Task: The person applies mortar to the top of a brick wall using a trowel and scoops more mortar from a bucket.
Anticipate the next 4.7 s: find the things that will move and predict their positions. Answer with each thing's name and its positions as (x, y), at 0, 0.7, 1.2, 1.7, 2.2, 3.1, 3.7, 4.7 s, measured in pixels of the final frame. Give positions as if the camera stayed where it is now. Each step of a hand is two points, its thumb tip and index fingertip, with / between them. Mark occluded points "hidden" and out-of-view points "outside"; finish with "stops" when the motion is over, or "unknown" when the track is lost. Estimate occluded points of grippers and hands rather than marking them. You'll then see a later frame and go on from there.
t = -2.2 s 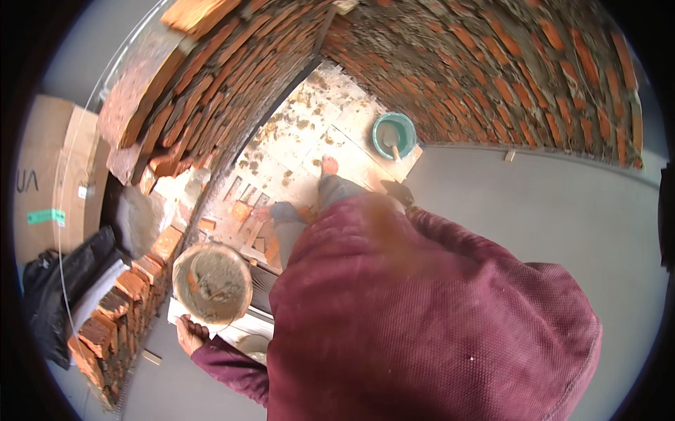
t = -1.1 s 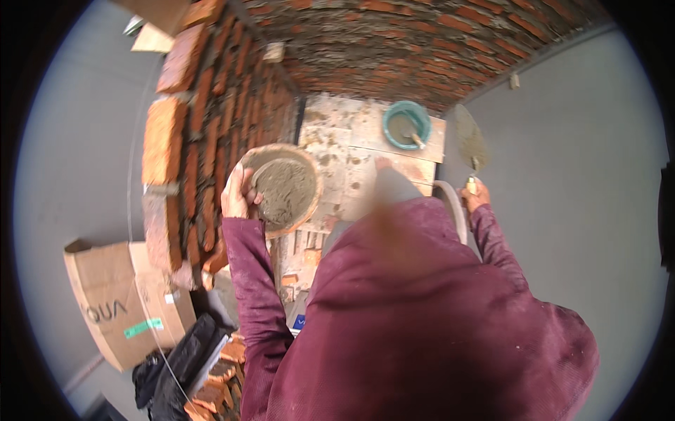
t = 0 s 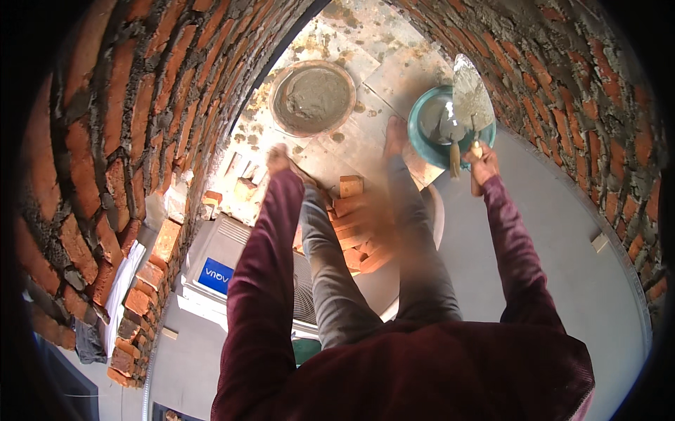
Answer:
tan mortar bucket: (312, 99) (312, 99) (312, 99) (312, 99) (312, 99) (312, 99) (319, 98) (330, 84)
large wooden-handled trowel: (472, 103) (309, 193) (290, 183) (286, 169) (285, 161) (400, 146) (486, 102) (358, 103)
teal plastic bucket: (449, 127) (351, 167) (334, 168) (333, 164) (335, 161) (386, 149) (457, 119) (447, 110)
small wooden-handled trowel: (452, 142) (380, 171) (369, 166) (369, 158) (373, 152) (438, 137) (465, 132) hidden
left hand: (289, 143)/(286, 147) (332, 221)/(359, 215) (326, 222)/(356, 218) (328, 215)/(360, 209) (330, 213)/(360, 206) (338, 188)/(345, 187) (297, 119)/(294, 122) (314, 79)/(315, 79)
right hand: (467, 161)/(470, 155) (363, 238)/(362, 216) (341, 219)/(338, 198) (335, 204)/(335, 185) (333, 196)/(333, 175) (419, 208)/(423, 202) (480, 146)/(480, 140) (379, 111)/(378, 99)

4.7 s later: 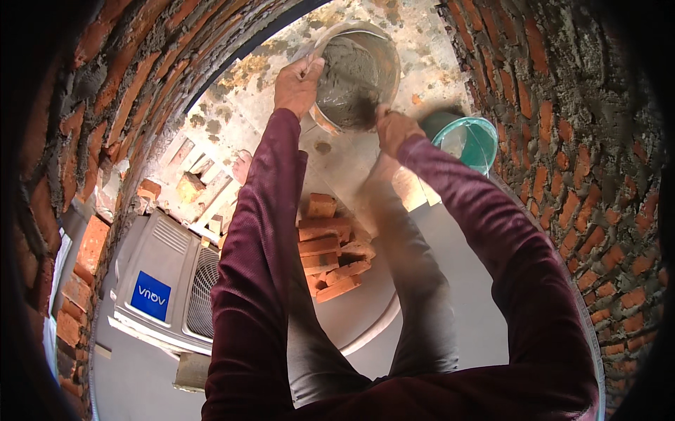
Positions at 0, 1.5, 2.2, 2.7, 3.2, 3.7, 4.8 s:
tan mortar bucket: (353, 78) (356, 83) (360, 69) (351, 73) (320, 83) (328, 82) (344, 92)
large wooden-handled trowel: (361, 109) (369, 122) (339, 99) (368, 89) (338, 118) (310, 91) (328, 111)
left hand: (319, 63)/(317, 62) (328, 62)/(326, 56) (298, 51)/(301, 57) (300, 62)/(304, 64) (262, 78)/(271, 79) (271, 81)/(280, 86) (299, 57)/(300, 58)
right hand: (387, 128)/(388, 111) (392, 133)/(390, 128) (371, 138)/(372, 124) (387, 105)/(387, 92) (357, 138)/(352, 133) (343, 110)/(329, 110) (345, 142)/(341, 138)

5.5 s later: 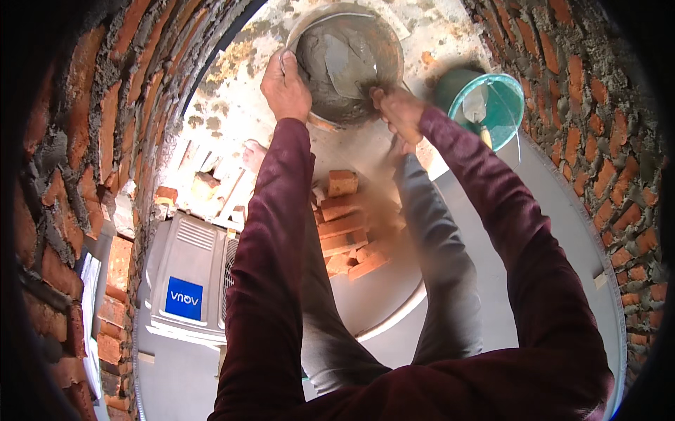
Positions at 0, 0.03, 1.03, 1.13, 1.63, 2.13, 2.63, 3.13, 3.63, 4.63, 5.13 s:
tan mortar bucket: (345, 64) (342, 66) (349, 66) (345, 67) (328, 72) (330, 71) (333, 67) (372, 65) (357, 67) (342, 64) (345, 67)
large wooden-handled trowel: (350, 69) (347, 71) (365, 50) (367, 54) (367, 91) (356, 108) (318, 85) (369, 71) (350, 79) (339, 86) (351, 94)
left hand: (288, 55)/(291, 53) (287, 55)/(291, 53) (302, 37)/(304, 39) (293, 41)/(296, 41) (269, 55)/(278, 53) (267, 57)/(279, 56) (265, 80)/(277, 73) (315, 66)/(321, 72) (307, 52)/(309, 67) (281, 29)/(290, 36) (289, 49)/(296, 61)
right hand: (373, 92)/(376, 107) (372, 93)/(374, 109) (395, 50)/(387, 39) (390, 67)/(390, 62) (391, 125)/(389, 122) (369, 132)/(370, 131) (364, 91)/(349, 96) (392, 106)/(395, 101) (390, 110)/(392, 103) (368, 117)/(367, 112) (390, 123)/(385, 132)

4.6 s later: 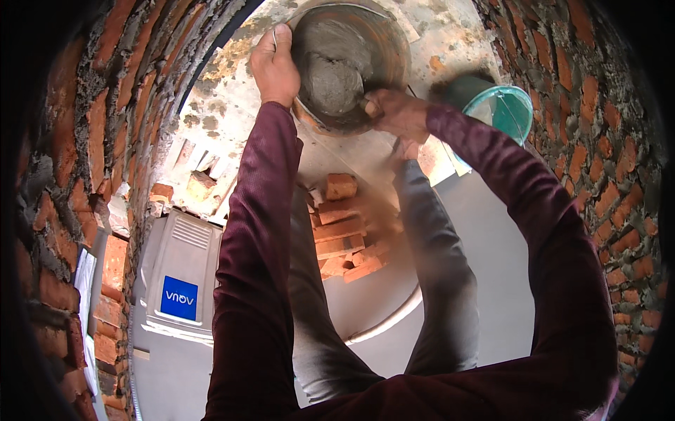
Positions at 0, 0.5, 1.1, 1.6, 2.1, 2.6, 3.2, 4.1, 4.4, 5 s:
tan mortar bucket: (347, 66) (350, 70) (350, 64) (363, 78) (321, 77) (363, 66) (392, 71) outside hidden hidden
large wooden-handled trowel: (342, 88) (356, 100) (372, 82) (382, 66) (335, 96) (363, 62) (389, 90) outside hidden outside
left hand: (281, 27)/(291, 33) (289, 48)/(296, 61) (290, 37)/(294, 47) (337, 31)/(328, 36) (250, 78)/(265, 81) (307, 79)/(312, 94) (351, 92)/(349, 111) outside unknown
right hand: (372, 123)/(370, 118) (395, 135)/(390, 143) (426, 94)/(421, 84) (410, 82)/(416, 83) (342, 118)/(340, 120) (392, 115)/(392, 109) (430, 130)/(409, 113) outside unknown

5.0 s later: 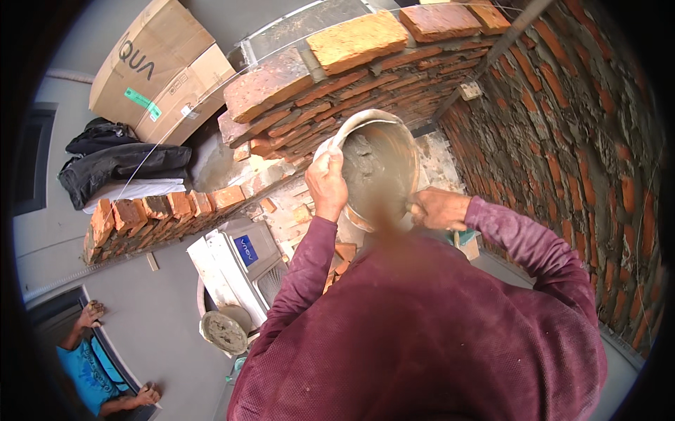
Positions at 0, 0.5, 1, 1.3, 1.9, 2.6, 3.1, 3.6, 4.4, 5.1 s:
tan mortar bucket: (373, 171) (357, 164) (348, 170) (341, 189) (323, 212) (313, 208) (296, 210) (306, 218) (345, 195) (349, 172)
large wooden-handled trowel: (386, 200) (380, 184) (422, 125) (412, 49) (336, 21) (309, 76) (299, 90) (359, 62) (360, 148) (356, 202)
left hand: (336, 147)/(335, 167) (298, 168)/(314, 184) (296, 196)/(312, 203) (300, 211)/(311, 212) (289, 239)/(300, 239) (274, 230)/(287, 233) (261, 237)/(274, 241) (264, 246)/(281, 252) (278, 209)/(295, 208) (294, 173)/(304, 191)
right hand: (418, 216)/(424, 216) (425, 200)/(425, 196) (478, 144)/(472, 141) (465, 71)/(465, 70) (390, 49)/(388, 36) (344, 71)/(342, 91) (342, 102)/(346, 119) (395, 70)/(412, 83) (416, 140)/(408, 131) (396, 217)/(406, 209)

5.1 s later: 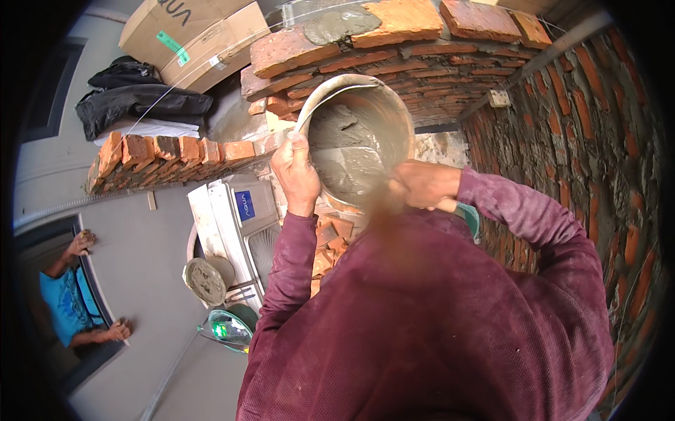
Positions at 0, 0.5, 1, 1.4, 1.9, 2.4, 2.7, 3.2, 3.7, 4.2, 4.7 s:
tan mortar bucket: (354, 142) (357, 141) (361, 166) (356, 168) (355, 159) (359, 162) (364, 161) (365, 142) (377, 133) (398, 128) (393, 136)
large wooden-handled trowel: (356, 174) (380, 156) (470, 11) (500, 49) (444, 34) (473, 29) (477, 25) (413, 120) (406, 129) (403, 162) (498, 106)
left hand: (300, 131)/(308, 151) (291, 147)/(300, 165) (311, 174)/(321, 186) (308, 177)/(317, 192) (309, 165)/(315, 179) (314, 167)/(319, 182) (316, 163)/(321, 179) (307, 129)/(312, 152) (324, 107)/(324, 133) (342, 114)/(342, 140) (332, 127)/(336, 144)
right hand: (392, 198)/(404, 193) (442, 185)/(439, 183) (515, 48)/(516, 36) (525, 65)/(520, 82) (478, 56)/(490, 70) (492, 37)/(488, 55) (504, 48)/(501, 59) (471, 143)/(468, 133) (452, 165)/(452, 160) (440, 194)/(444, 193) (512, 156)/(515, 166)

